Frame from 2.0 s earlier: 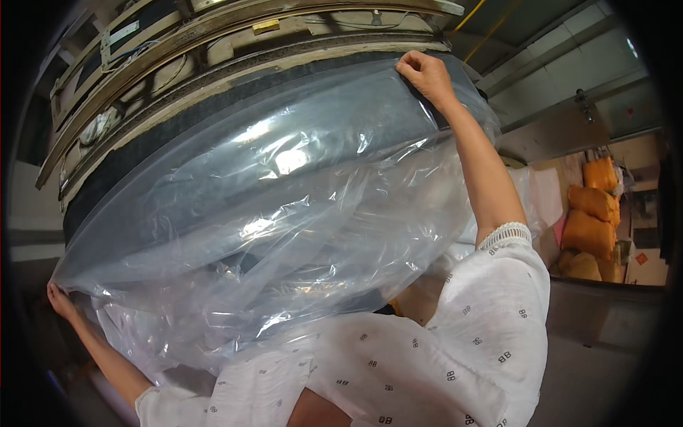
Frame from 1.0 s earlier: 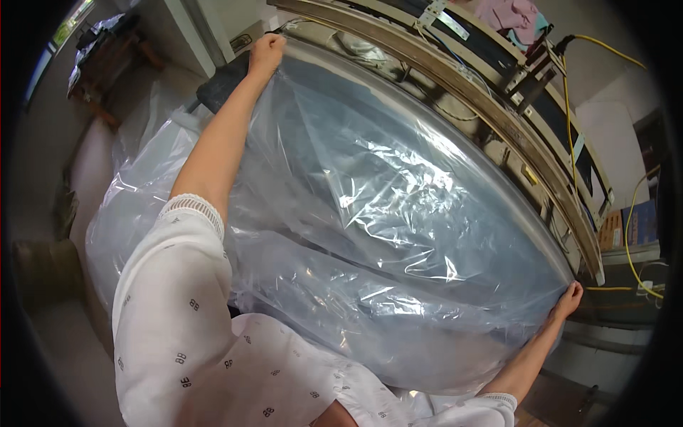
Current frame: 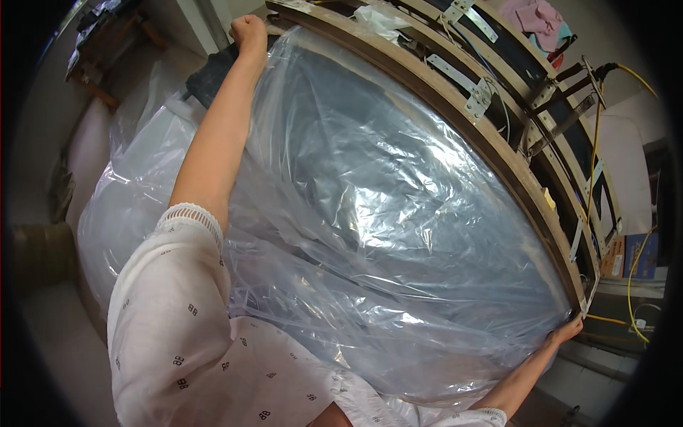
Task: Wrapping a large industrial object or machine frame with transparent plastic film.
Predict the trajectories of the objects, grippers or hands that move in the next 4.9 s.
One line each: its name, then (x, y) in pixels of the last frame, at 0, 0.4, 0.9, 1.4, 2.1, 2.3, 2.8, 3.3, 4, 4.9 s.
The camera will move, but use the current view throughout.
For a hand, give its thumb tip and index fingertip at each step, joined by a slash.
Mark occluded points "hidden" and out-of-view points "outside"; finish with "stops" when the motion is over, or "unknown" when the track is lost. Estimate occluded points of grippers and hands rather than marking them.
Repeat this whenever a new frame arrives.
large clear plastic bag: (379, 235) (373, 224) (321, 220) (355, 234) (445, 347) (452, 346) (443, 327) (405, 334) (369, 328) (390, 263)
left hand: (255, 18)/(261, 21) (261, 6)/(268, 18) (162, 61)/(171, 56) (136, 53)/(134, 45) (444, 214)/(452, 202) (450, 204)/(446, 200) (448, 216)/(441, 213) (262, 203)/(256, 205) (232, 253)/(229, 250) (382, 61)/(376, 57)
right hand: (583, 311)/(578, 314) (581, 317)/(580, 320) (540, 355)/(540, 355) (474, 372)/(482, 367) (532, 371)/(539, 368) (545, 368)/(544, 366) (559, 329)/(558, 329) (533, 291)/(531, 290) (518, 263)/(518, 261) (553, 260)/(554, 260)

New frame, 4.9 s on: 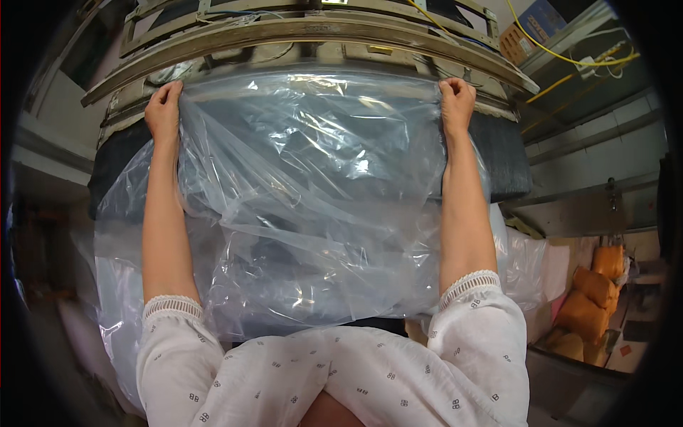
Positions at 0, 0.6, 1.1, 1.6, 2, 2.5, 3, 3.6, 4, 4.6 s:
large clear plastic bag: (304, 203) (303, 194) (307, 196) (354, 277) (347, 346) (288, 323) (266, 362) (335, 229) (325, 221) (269, 255)
left hand: (178, 84)/(176, 84) (161, 94)/(158, 102) (137, 109)/(145, 108) (184, 132)/(186, 104) (439, 284)/(437, 277) (292, 338)/(301, 336) unknown
right hand: (445, 82)/(447, 83) (465, 81)/(473, 92) (450, 94)/(456, 107) (505, 211)/(476, 222) (452, 300)/(429, 291) (414, 253)/(390, 253) (549, 258)/(547, 244) (535, 161)/(546, 161) (523, 144)/(518, 141) (483, 233)/(464, 241)

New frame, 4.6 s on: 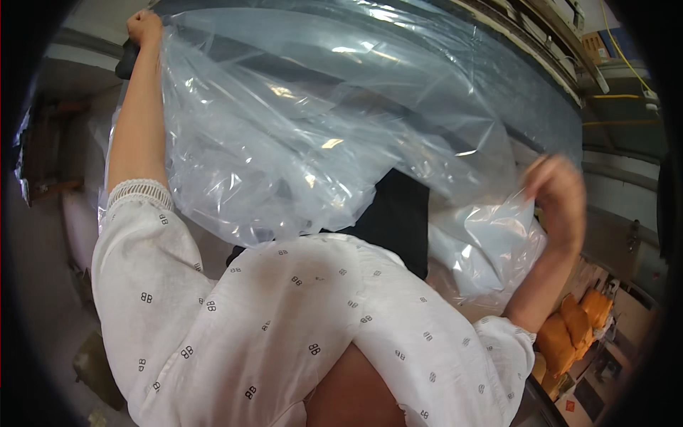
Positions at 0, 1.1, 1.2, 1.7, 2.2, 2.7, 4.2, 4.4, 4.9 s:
large clear plastic bag: (320, 128) (402, 171) (442, 181) (382, 142) (380, 128) (350, 139) (356, 82) (351, 83) (402, 87)
left hand: (150, 11)/(153, 11) (164, 2)/(164, 1) outside (121, 45)/(119, 45) (125, 43)/(122, 43) (81, 69)/(82, 63) outside outside outside
right hand: (556, 183)/(532, 185) (578, 318)/(584, 313) (623, 335)/(629, 336) (543, 184)/(580, 179) (560, 140)/(563, 136) (545, 147)/(546, 148) (588, 104)/(590, 115) (594, 109)/(590, 115) (580, 101)/(580, 109)

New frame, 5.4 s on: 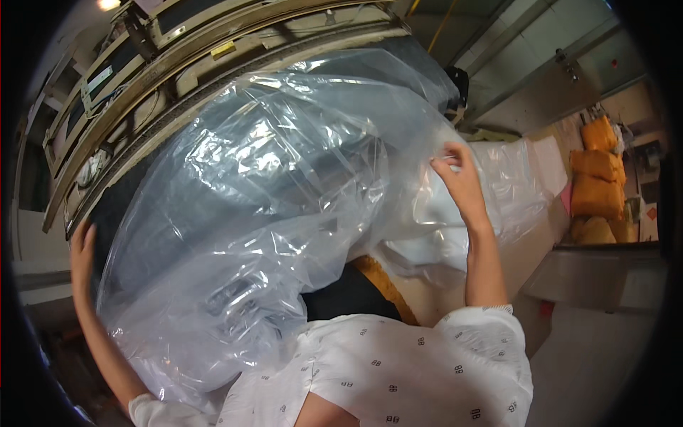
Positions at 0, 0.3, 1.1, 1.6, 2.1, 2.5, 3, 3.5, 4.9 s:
large clear plastic bag: (256, 203) (268, 195) (262, 209) (244, 258) (273, 260) (216, 239) (226, 215) (222, 216) (218, 210)
left hand: (86, 235)/(82, 226) (155, 169)/(149, 168) (137, 233)/(137, 236) (116, 341)/(116, 344) (190, 370)/(185, 368) (69, 297)/(69, 290) (89, 192)/(90, 192) (88, 194)/(88, 204) (155, 363)/(160, 368)
right hand: (440, 162)/(450, 149) (460, 123)/(450, 124) (373, 77)/(375, 65) (312, 122)/(308, 94) (302, 92)/(300, 85) (327, 2)/(327, 2) (330, 29)/(336, 30) (340, 29)/(356, 28) (339, 54)/(346, 49)

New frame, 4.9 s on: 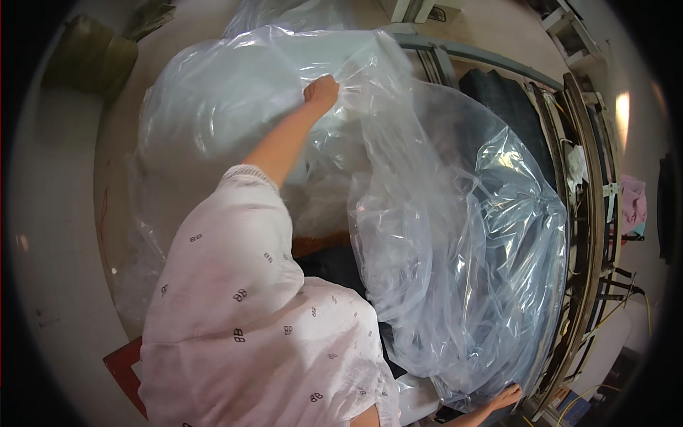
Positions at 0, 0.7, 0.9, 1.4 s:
large clear plastic sheet: (251, 112) (267, 128) (256, 132) (252, 187)
left hand: (345, 87)/(333, 87) (203, 51)/(214, 51) (193, 61)/(203, 66) (360, 425)/(358, 412)
right hand: (517, 390)/(517, 391) (585, 310)/(585, 298) (574, 267)/(573, 254) (394, 125)/(377, 128)

